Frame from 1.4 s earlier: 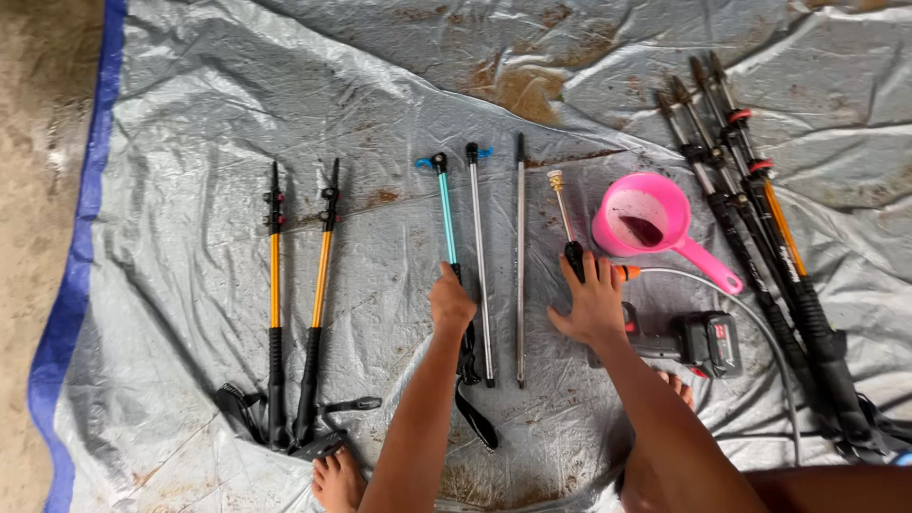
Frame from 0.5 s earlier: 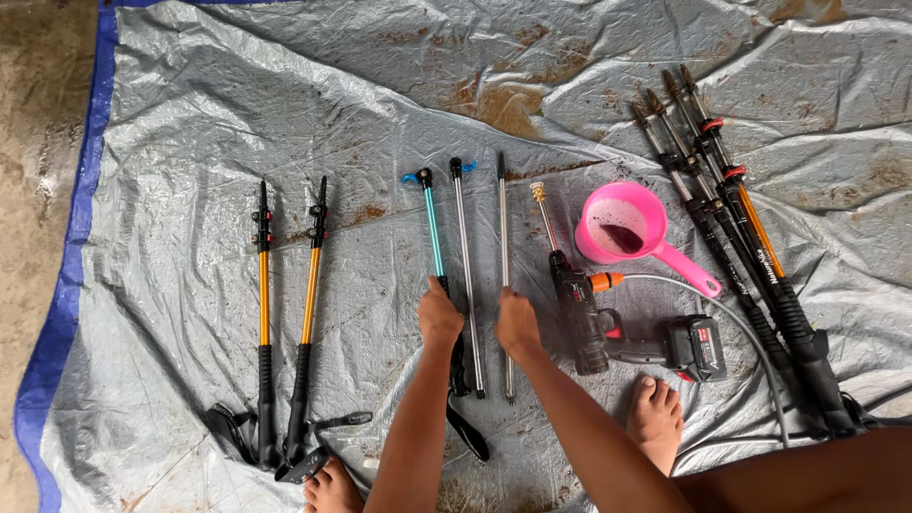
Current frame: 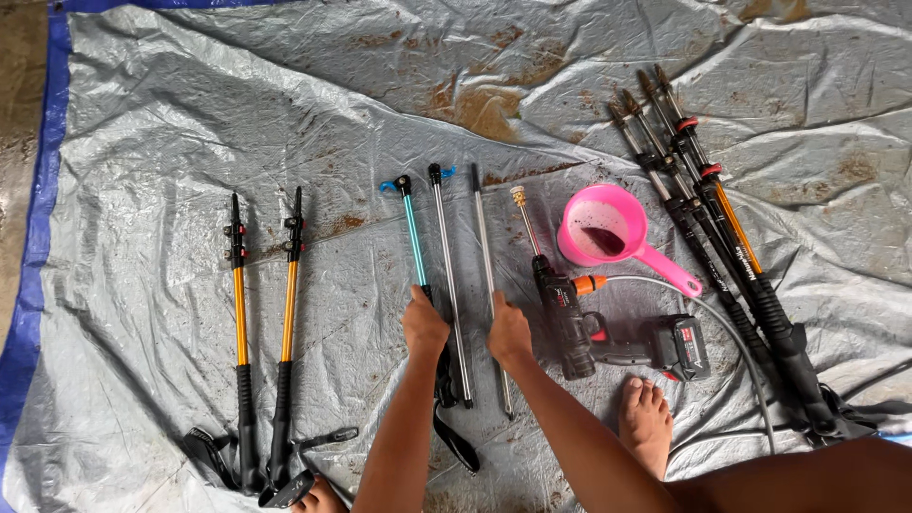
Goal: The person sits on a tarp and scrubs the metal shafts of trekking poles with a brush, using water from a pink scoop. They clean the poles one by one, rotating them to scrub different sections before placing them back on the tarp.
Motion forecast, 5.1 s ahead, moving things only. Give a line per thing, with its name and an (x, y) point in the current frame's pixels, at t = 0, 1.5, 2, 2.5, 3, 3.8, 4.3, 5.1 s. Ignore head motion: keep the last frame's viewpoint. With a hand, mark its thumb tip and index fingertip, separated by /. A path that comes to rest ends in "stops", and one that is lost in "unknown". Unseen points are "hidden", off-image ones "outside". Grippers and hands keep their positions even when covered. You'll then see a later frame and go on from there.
silver pole shaft with dark tip: (492, 291) (490, 295) (486, 301) (482, 308) (493, 315) (499, 325) (497, 321) (489, 329)
small dark scrub brush: (603, 239) (587, 224) (588, 216) (589, 215) (593, 214) (599, 211) (598, 188) (467, 222)
left hand: (443, 327)/(410, 288) (491, 269)/(470, 241) (468, 234)/(486, 258) (477, 249)/(488, 239) (478, 247)/(485, 237) (487, 244)/(488, 222) (487, 238)/(485, 211) (472, 223)/(484, 226)
right hand: (499, 330)/(497, 298) (579, 229)/(585, 216) (580, 227)/(593, 210) (583, 230)/(593, 212) (585, 227)/(598, 212) (587, 221)/(607, 207) (593, 211)/(607, 179) (454, 228)/(445, 201)

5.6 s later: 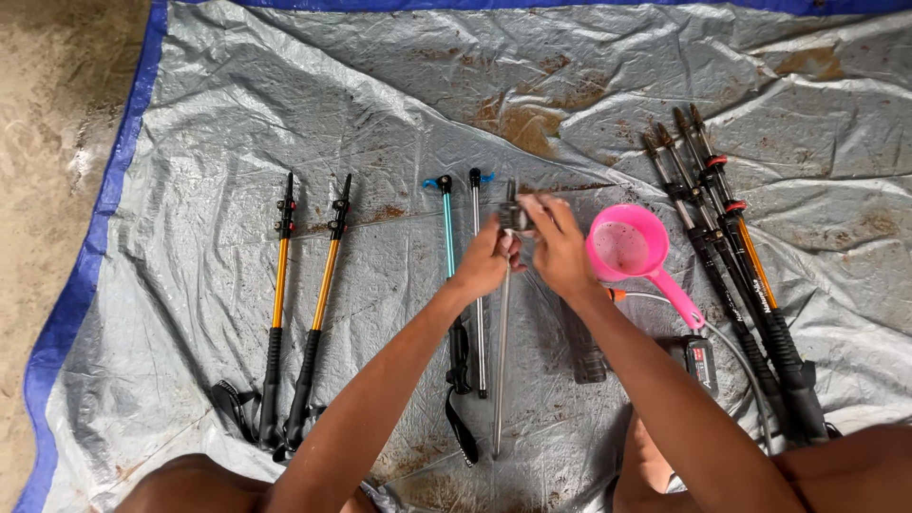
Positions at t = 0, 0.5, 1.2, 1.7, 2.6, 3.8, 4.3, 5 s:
silver pole shaft with dark tip: (503, 318) (515, 327) (502, 326) (508, 332) (507, 336) (505, 337) (503, 344) (513, 341)
small dark scrub brush: (522, 217) (515, 222) (517, 214) (527, 214) (527, 217) (527, 217) (500, 223) (512, 211)
left hand: (509, 234)/(519, 227) (507, 239)/(518, 242) (499, 236)/(504, 246) (505, 240)/(509, 249) (502, 239)/(509, 248) (500, 240)/(510, 249) (504, 253)/(506, 259) (508, 243)/(516, 246)
right hand: (540, 222)/(522, 200) (534, 228)/(515, 203) (520, 220)/(506, 201) (516, 226)/(511, 202) (530, 229)/(512, 209) (538, 225)/(519, 204) (495, 235)/(478, 216) (499, 226)/(495, 196)

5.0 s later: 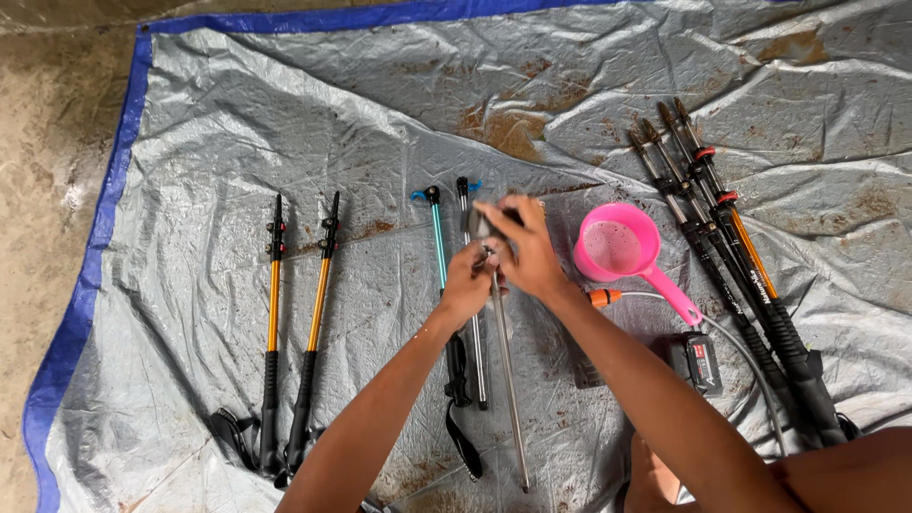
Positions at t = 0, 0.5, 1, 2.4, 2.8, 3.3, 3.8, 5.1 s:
small dark scrub brush: (494, 221) (499, 211) (504, 202) (505, 229) (490, 239) (504, 226) (504, 222) (518, 215)
left hand: (495, 253)/(503, 255) (492, 248)/(503, 255) (495, 257)/(485, 235) (480, 253)/(492, 252) (486, 254)/(495, 260) (482, 253)/(497, 257) (494, 258)/(506, 265) (503, 255)/(514, 258)
right hand: (483, 237)/(477, 207) (490, 226)/(491, 194) (498, 214)/(498, 180) (499, 238)/(489, 215) (495, 240)/(470, 226) (499, 231)/(486, 210) (503, 231)/(490, 208) (517, 227)/(511, 202)

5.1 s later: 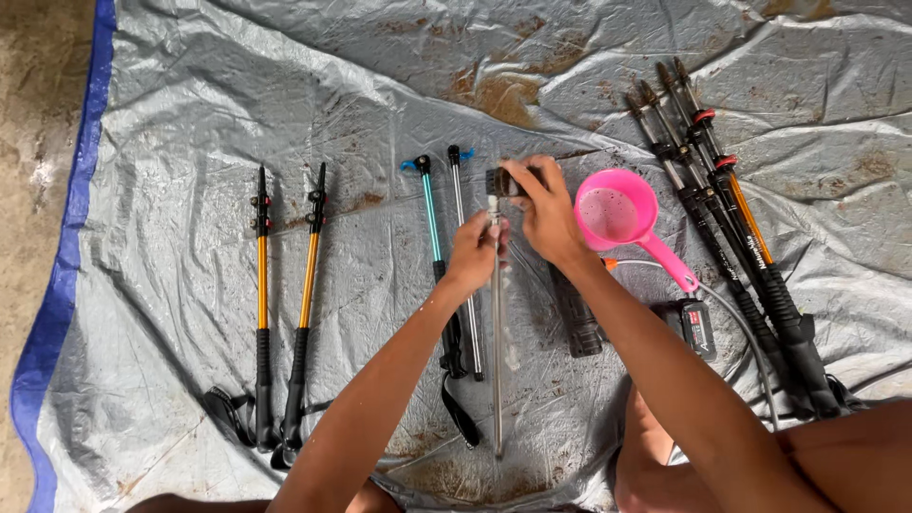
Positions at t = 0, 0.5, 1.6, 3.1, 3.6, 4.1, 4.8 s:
small dark scrub brush: (512, 181) (501, 202) (491, 195) (498, 173) (498, 167) (490, 194) (504, 195)
left hand: (496, 225)/(508, 228) (496, 221)/(507, 236) (478, 222)/(485, 204) (495, 235)/(491, 206) (503, 228)/(495, 199) (487, 231)/(499, 218) (496, 233)/(489, 216)
right hand: (510, 195)/(503, 167) (497, 212)/(486, 191) (484, 199)/(490, 160) (503, 169)/(506, 132) (501, 166)/(502, 131) (479, 198)/(482, 160) (506, 205)/(500, 181)

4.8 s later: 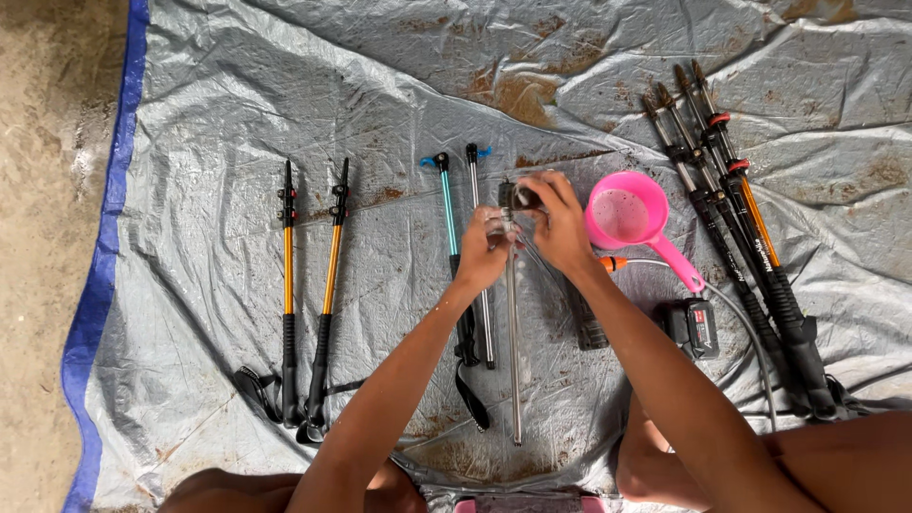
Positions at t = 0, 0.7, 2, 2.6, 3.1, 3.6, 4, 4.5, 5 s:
small dark scrub brush: (523, 195) (511, 209) (504, 208) (507, 207) (522, 206) (523, 197) (526, 200) (514, 206) (501, 207)
right hand: (524, 205)/(520, 182) (532, 214)/(509, 196) (526, 214)/(497, 191) (531, 216)/(503, 193) (542, 217)/(520, 194) (538, 208)/(518, 186) (542, 209)/(523, 185) (532, 207)/(518, 188) (518, 209)/(496, 190)

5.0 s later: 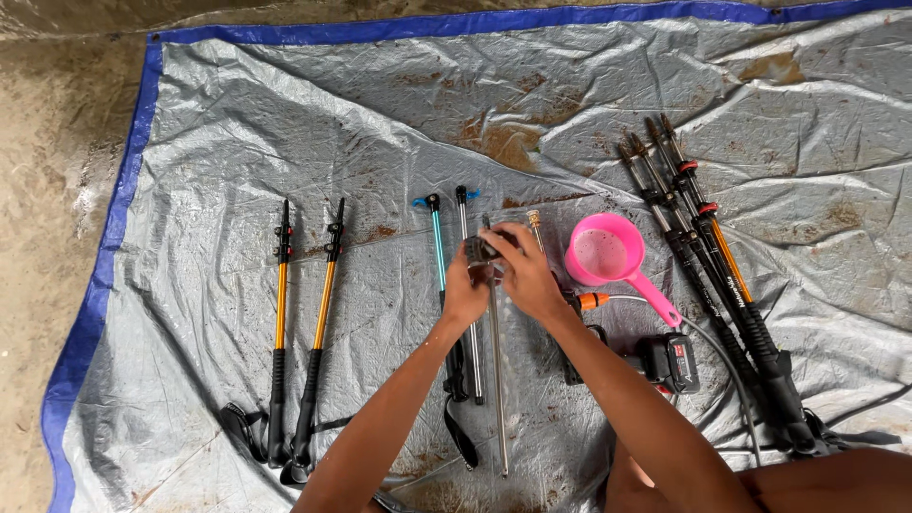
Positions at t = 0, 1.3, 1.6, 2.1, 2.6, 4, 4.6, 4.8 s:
silver pole shaft with dark tip: (497, 345) (483, 346) (484, 345) (490, 343) (491, 345) (486, 343) (476, 344) (477, 346)
small dark scrub brush: (486, 248) (502, 241) (510, 241) (505, 240) (506, 232) stops
right hand: (502, 249)/(481, 232) (517, 247)/(499, 228) (525, 249)/(506, 229) (523, 249)/(504, 229) (511, 244)/(502, 221) (518, 237)/(508, 216) (517, 232)/(499, 205) (519, 238)/(496, 209)

